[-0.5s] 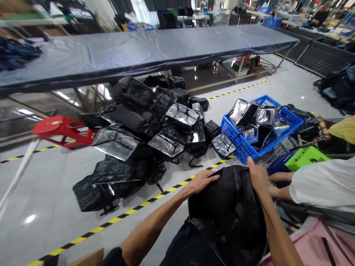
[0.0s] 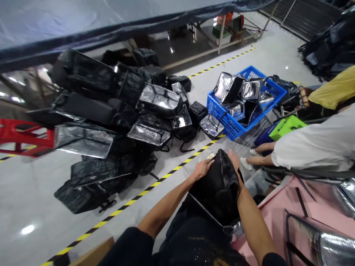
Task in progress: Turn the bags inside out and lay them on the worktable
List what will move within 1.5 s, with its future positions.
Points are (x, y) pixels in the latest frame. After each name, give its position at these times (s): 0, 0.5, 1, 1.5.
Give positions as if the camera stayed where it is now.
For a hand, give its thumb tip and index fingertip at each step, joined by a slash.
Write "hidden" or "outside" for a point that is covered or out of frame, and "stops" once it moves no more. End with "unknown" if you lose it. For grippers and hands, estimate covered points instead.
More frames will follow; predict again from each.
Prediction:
black insulated bag with silver foil lining: (217, 188) (227, 193) outside (241, 247)
left hand: (213, 161)/(212, 164) (194, 187)/(197, 178) outside/(244, 256) (222, 238)/(227, 208)

